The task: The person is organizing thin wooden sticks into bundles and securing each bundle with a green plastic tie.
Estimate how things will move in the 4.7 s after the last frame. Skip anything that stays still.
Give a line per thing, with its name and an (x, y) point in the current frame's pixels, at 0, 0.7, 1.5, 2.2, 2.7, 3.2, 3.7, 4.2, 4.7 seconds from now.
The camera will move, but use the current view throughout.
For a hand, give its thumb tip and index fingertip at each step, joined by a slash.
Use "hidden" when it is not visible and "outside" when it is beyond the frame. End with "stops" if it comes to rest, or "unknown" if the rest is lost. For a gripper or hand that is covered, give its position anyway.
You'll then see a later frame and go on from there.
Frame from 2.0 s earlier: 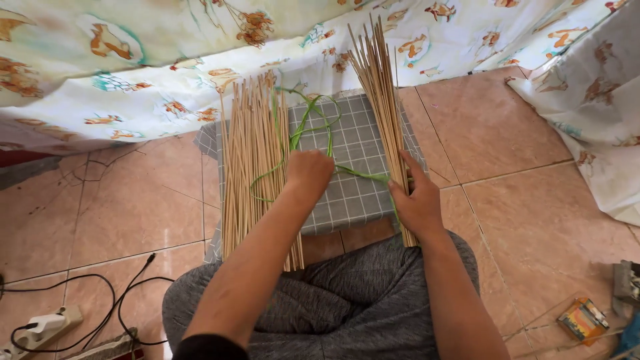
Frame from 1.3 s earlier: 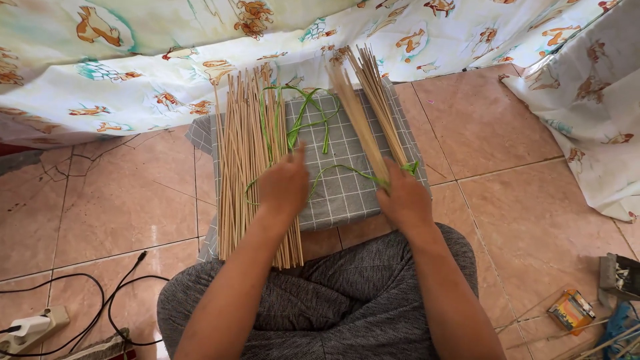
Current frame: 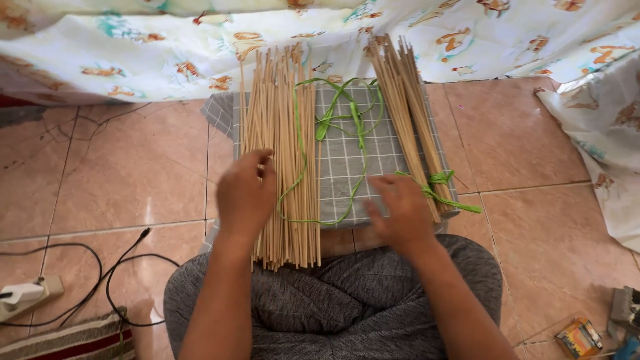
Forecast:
bunch of thin wooden sticks: hidden (255, 165) (268, 154) (268, 149) (260, 149) (262, 152) (263, 153) (302, 172) (497, 109)
green plastic tie: (300, 218) (345, 168) stops
left hand: (268, 164)/(270, 154) (263, 188)/(235, 175) (277, 183)/(253, 181) (274, 178)/(254, 168) (263, 169)/(258, 169) (297, 170)/(263, 161) (275, 164)/(274, 164) (321, 196)/(315, 195) (397, 223)/(388, 206)
right hand: (366, 198)/(368, 177) (380, 196)/(378, 172) (372, 205)/(361, 181) (368, 206)/(360, 183) (364, 205)/(360, 184) (364, 205)/(360, 185) (362, 205)/(359, 185) (365, 193)/(368, 177) (383, 172)/(405, 115)

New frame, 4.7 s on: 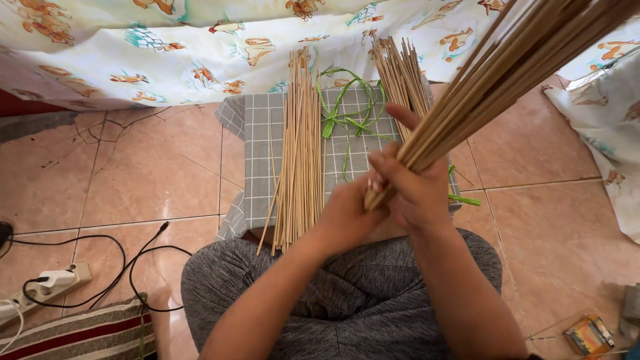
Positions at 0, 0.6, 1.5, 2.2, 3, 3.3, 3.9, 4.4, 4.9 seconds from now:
bunch of thin wooden sticks: (475, 100) (431, 88) (438, 102) (412, 86) (440, 95) (405, 88) (412, 89) (427, 94) (423, 97)
left hand: (390, 211)/(383, 197) (367, 178)/(362, 178) (370, 169)/(361, 174) (370, 169)/(357, 182) (371, 179)/(365, 182) (366, 167)/(360, 173) (366, 178)/(354, 186) (365, 177)/(356, 185) (318, 191)/(313, 160)
right hand: (370, 158)/(391, 108) (334, 136)/(341, 124) (335, 146)/(360, 112) (343, 148)/(344, 142) (347, 139)/(360, 115) (339, 139)/(346, 119) (340, 143)/(344, 130) (342, 143)/(343, 136) (348, 139)/(348, 133)

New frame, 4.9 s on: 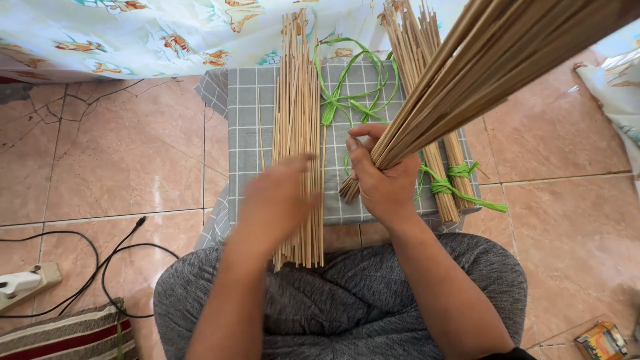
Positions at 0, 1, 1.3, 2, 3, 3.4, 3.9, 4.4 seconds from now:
bunch of thin wooden sticks: (455, 90) (458, 92) (457, 92) (456, 87) (454, 86) (453, 95) (476, 111) (470, 108)
few thin wooden sticks: (262, 150) (265, 165) (259, 150) (296, 85) (403, 68) (376, 84) hidden hidden
left hand: (315, 197)/(310, 159) (269, 172)/(266, 170) (259, 161)/(260, 159) (322, 143)/(346, 145) (363, 166)/(374, 133) (374, 186)/(367, 133) (386, 193)/(376, 179) (377, 178)/(362, 185)
right hand: (354, 140)/(353, 132) (350, 144)/(351, 135) (350, 143)/(352, 135) (355, 137)/(354, 134) (357, 135)/(351, 149) (347, 153)/(348, 154) (369, 153)/(374, 131) (346, 155)/(364, 132)

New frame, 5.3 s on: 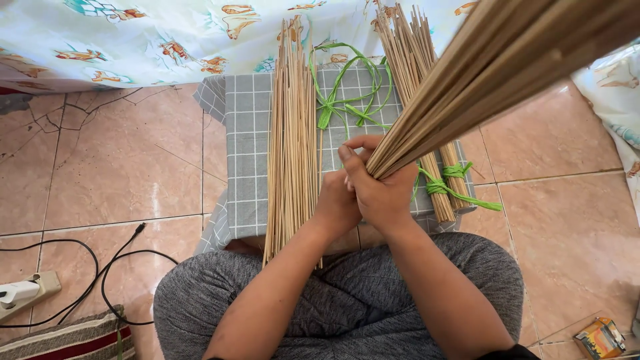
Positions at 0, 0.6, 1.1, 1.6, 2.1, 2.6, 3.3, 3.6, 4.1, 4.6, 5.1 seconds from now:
bunch of thin wooden sticks: (460, 95) (440, 95) (457, 104) (474, 111) (356, 81) (269, 96) (279, 97) (279, 99) (288, 100) (298, 110) (275, 108)
green plastic tie: (346, 132) (346, 132) (346, 132) (346, 132) (346, 132) (351, 158) (366, 201) (421, 169) (491, 152) (433, 205) (372, 187)
left hand: (371, 185)/(362, 191) (377, 177)/(354, 197) (378, 182)/(369, 177) (379, 181)/(362, 196) (365, 162)/(370, 157) (327, 152)/(342, 157) (332, 157)/(333, 159) (330, 160)/(328, 162) (336, 162)/(335, 163) (335, 161)/(340, 191) (349, 158)/(368, 161)
right hand: (346, 150)/(352, 145) (341, 154)/(371, 110) (345, 156)/(352, 165) (352, 148)/(365, 142) (423, 140)/(418, 78) (356, 190)/(353, 178) (405, 228)/(393, 232) (489, 188)/(482, 173) outside (488, 152)/(482, 141) (350, 226)/(341, 206)

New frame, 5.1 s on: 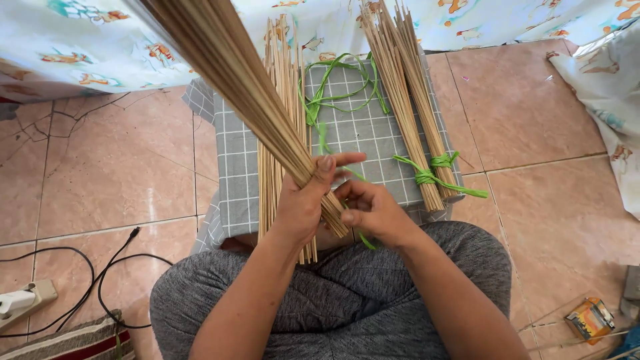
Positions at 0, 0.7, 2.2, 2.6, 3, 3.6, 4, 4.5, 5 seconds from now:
bunch of thin wooden sticks: (255, 105) (241, 105) (212, 225) (227, 247) (220, 245) (226, 244) (224, 239) (196, 244) (121, 233)
green plastic tie: (358, 180) (384, 190) (391, 142) (346, 171) (341, 193) (383, 193) (355, 212) (352, 222) (348, 213)
left hand: (331, 151)/(351, 154) (358, 170)/(340, 201) (323, 190)/(299, 202) (339, 172)/(339, 177) (334, 179)/(320, 191) (356, 194)/(326, 198) (365, 205)/(340, 175) (358, 207)/(334, 208) (327, 247)/(296, 227)
right hand: (337, 220)/(329, 200) (328, 207)/(329, 202) (395, 171)/(401, 132) (355, 188)/(345, 178) (355, 191)/(348, 171) (378, 158)/(376, 154) (343, 185)/(341, 182) (342, 205)/(349, 178) (384, 228)/(379, 231)

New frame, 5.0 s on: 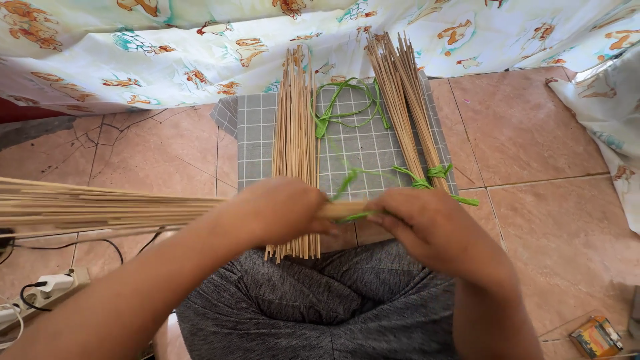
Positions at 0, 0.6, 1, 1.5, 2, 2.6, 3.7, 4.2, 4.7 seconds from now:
bunch of thin wooden sticks: (170, 210) (165, 243) (172, 222) (168, 238) (169, 236) (169, 245) (177, 239) (179, 232) (172, 261)
green plastic tie: (352, 205) (340, 214) (346, 233) (338, 215) (351, 220) (350, 218) (335, 231) (329, 229) (349, 222)
left hand: (334, 234)/(308, 219) (338, 227)/(306, 219) (312, 240)/(306, 231) (307, 220)/(305, 215) (324, 223)/(318, 223) (318, 224)/(313, 220) (308, 228)/(299, 229) (299, 227)/(295, 227) (347, 240)/(323, 231)
right hand: (381, 216)/(378, 219) (357, 252)/(361, 253) (387, 247)/(385, 239) (366, 277)/(369, 269) (351, 253)/(341, 256) (369, 281)/(367, 280) (365, 303)/(373, 296) (374, 294)/(370, 282) (361, 243)/(349, 242)

